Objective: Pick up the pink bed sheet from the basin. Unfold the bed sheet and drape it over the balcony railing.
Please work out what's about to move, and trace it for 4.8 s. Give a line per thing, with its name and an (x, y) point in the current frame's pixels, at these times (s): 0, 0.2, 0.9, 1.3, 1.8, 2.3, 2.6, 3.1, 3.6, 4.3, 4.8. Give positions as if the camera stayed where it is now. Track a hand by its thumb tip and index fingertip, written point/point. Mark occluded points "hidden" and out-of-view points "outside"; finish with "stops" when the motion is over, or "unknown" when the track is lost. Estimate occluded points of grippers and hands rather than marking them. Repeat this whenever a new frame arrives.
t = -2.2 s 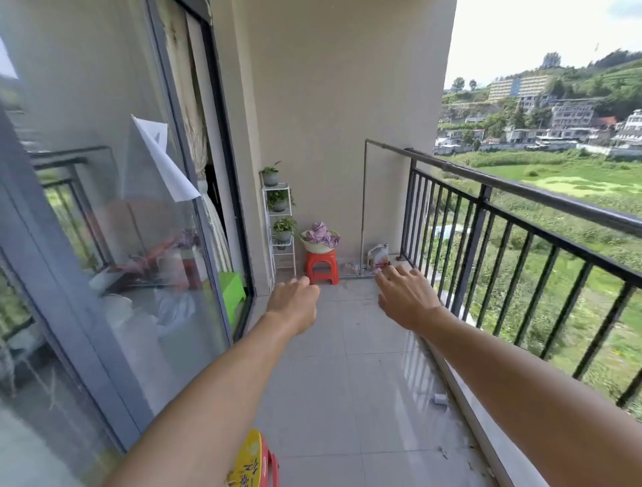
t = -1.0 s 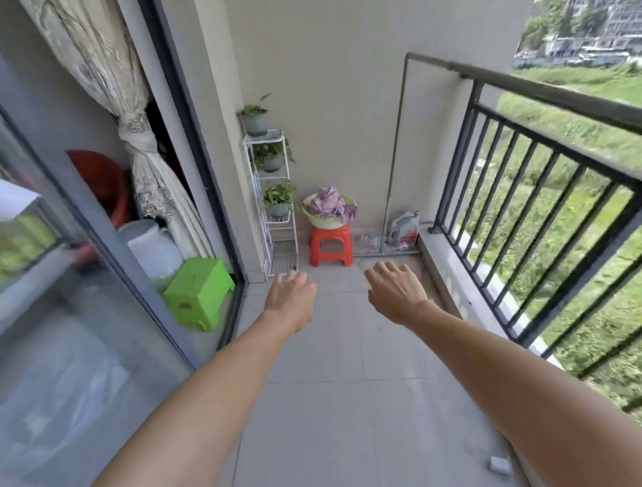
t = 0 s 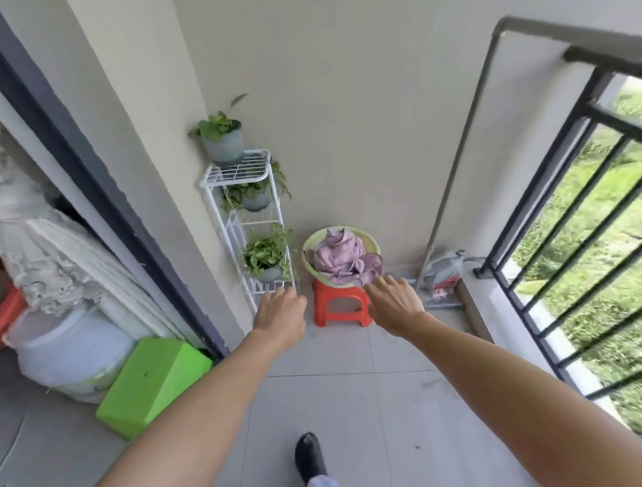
pink floral bed sheet: (342, 257) (342, 257) (342, 257) (347, 254) (344, 255) (347, 215) (354, 207) (363, 151) (348, 162) (357, 118) (425, 31)
left hand: (297, 313)/(297, 305) (297, 265)/(299, 260) (328, 221)/(330, 220) (348, 239)/(352, 229) (333, 231)/(334, 233) (314, 202)/(313, 205) (317, 216)/(315, 219) (352, 176)/(350, 174) (337, 125)/(343, 117) (357, 121)/(354, 108) (397, 12)/(394, 15)
right hand: (373, 305)/(372, 293) (360, 262)/(360, 255) (368, 231)/(370, 227) (356, 253)/(362, 247) (359, 255)/(358, 258) (381, 198)/(377, 198) (379, 176)/(372, 172) (391, 117)/(391, 111) (418, 160)/(418, 152) (396, 35)/(393, 29) unknown

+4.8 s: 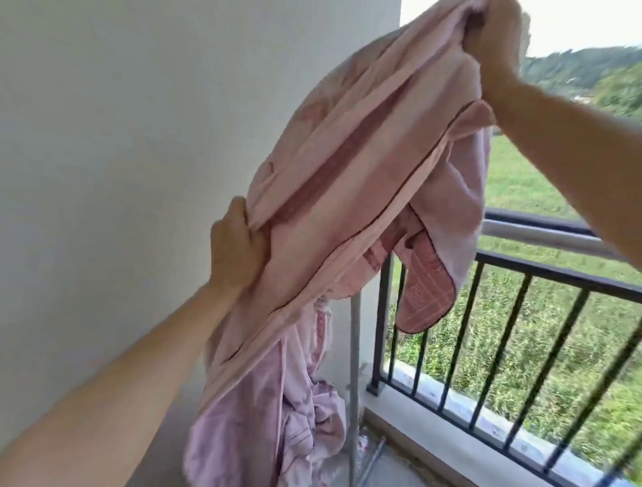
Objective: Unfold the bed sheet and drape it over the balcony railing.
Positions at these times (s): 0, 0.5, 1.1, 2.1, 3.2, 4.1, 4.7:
pink floral bed sheet: (326, 246) (416, 222) (409, 298) (460, 325) (464, 330) (528, 333) (592, 362)
left hand: (251, 221)/(248, 226) (396, 164)/(392, 160) (374, 228)/(370, 222) (438, 188)/(423, 203) (410, 192)/(406, 198) (565, 237)/(543, 204) (641, 182)/(635, 206)

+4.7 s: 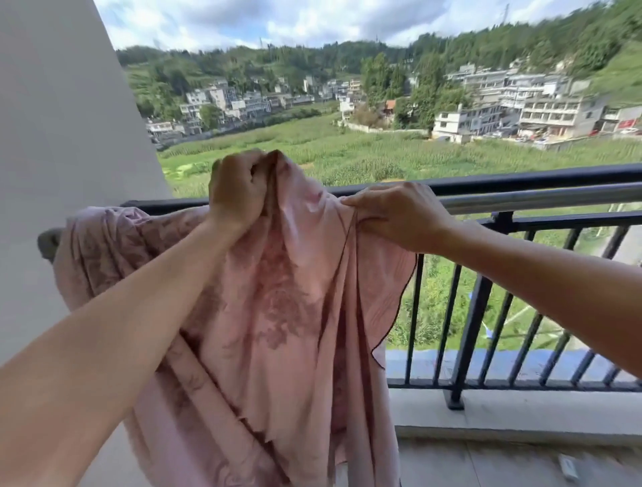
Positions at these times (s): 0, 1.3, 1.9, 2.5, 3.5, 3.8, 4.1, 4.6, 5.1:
pink floral bed sheet: (271, 331) (237, 356) (249, 364) (222, 340) (261, 358) (248, 376) (251, 368) (278, 366) (268, 363)
left hand: (269, 158)/(268, 180) (26, 232)/(12, 271) (80, 205)/(90, 225) outside (31, 238)/(30, 241) (40, 240)/(20, 236) (53, 257)/(45, 247) (117, 302)/(109, 305) (57, 186)/(45, 197)
right hand: (352, 221)/(341, 200) (172, 214)/(184, 220) (240, 197)/(252, 197) (297, 130)/(315, 153) (299, 163)/(301, 171) (157, 235)/(186, 230) (222, 153)/(225, 169) (170, 225)/(187, 207) (213, 187)/(232, 177)

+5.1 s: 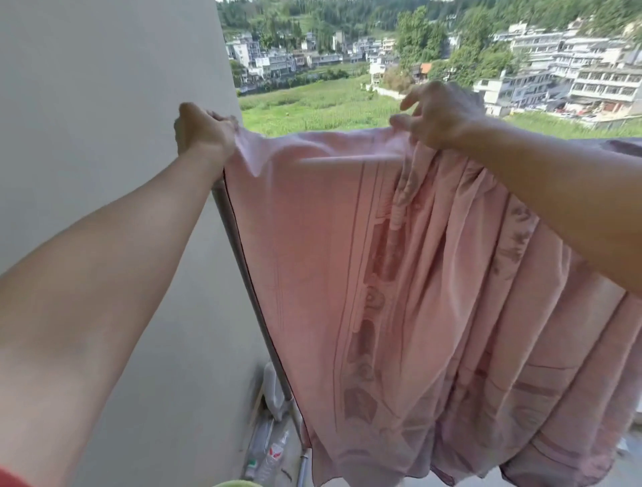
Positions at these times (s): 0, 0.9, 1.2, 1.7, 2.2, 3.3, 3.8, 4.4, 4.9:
pink floral bed sheet: (436, 306) (435, 310) (442, 305) (458, 303) (536, 307) (514, 309) (530, 320) (477, 311) (444, 309)
left hand: (230, 116)/(225, 125) (346, 161)/(331, 168) (325, 165)/(302, 174) (463, 156)/(436, 147) (443, 162)/(415, 160) (440, 166)/(415, 159) (298, 172)/(273, 164) (232, 203)/(229, 206) (194, 151)/(187, 158)
right hand: (391, 124)/(403, 116) (473, 169)/(481, 153) (556, 120)/(565, 135) (607, 148)/(593, 147) outside outside (471, 153)/(473, 123) (396, 146)/(397, 146) (401, 135)/(412, 142)

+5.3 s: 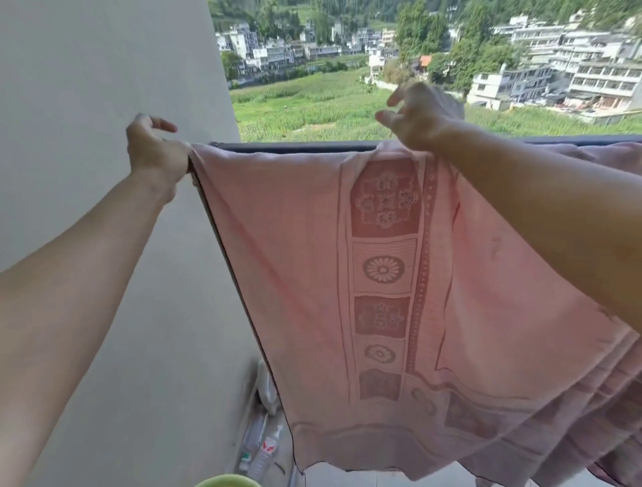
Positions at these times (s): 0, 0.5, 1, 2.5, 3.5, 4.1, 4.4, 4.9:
pink floral bed sheet: (431, 306) (440, 301) (486, 308) outside outside outside outside outside
left hand: (187, 149)/(171, 129) (158, 159)/(164, 163) (210, 169)/(209, 158) outside outside outside outside outside
right hand: (373, 115)/(388, 112) (362, 152)/(364, 152) (431, 129)/(430, 120) outside outside outside outside outside

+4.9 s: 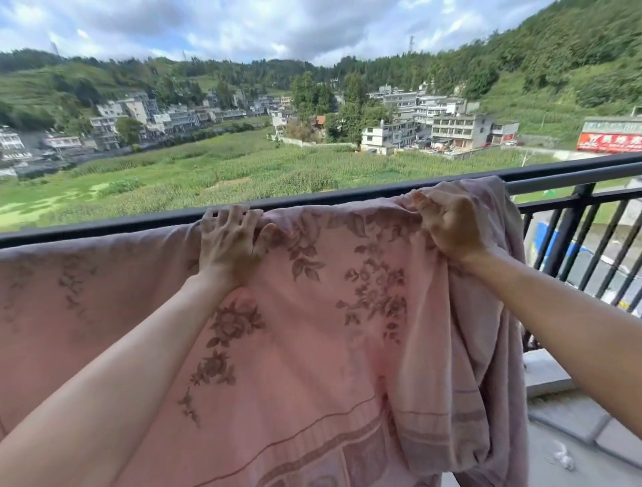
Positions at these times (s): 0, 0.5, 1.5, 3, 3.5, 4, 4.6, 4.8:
pink floral bed sheet: (281, 346) (328, 328) (422, 317) (592, 296) (569, 303) (608, 282) outside outside
left hand: (271, 225)/(258, 217) (374, 218)/(355, 196) (404, 207)/(380, 185) (523, 180)/(480, 172) (574, 178)/(550, 180) (576, 173)/(550, 172) (579, 174)/(556, 168) (604, 178)/(581, 170)
right hand: (416, 191)/(418, 204) (530, 173)/(528, 182) (512, 169)/(517, 180) (615, 145)/(606, 148) outside outside outside outside

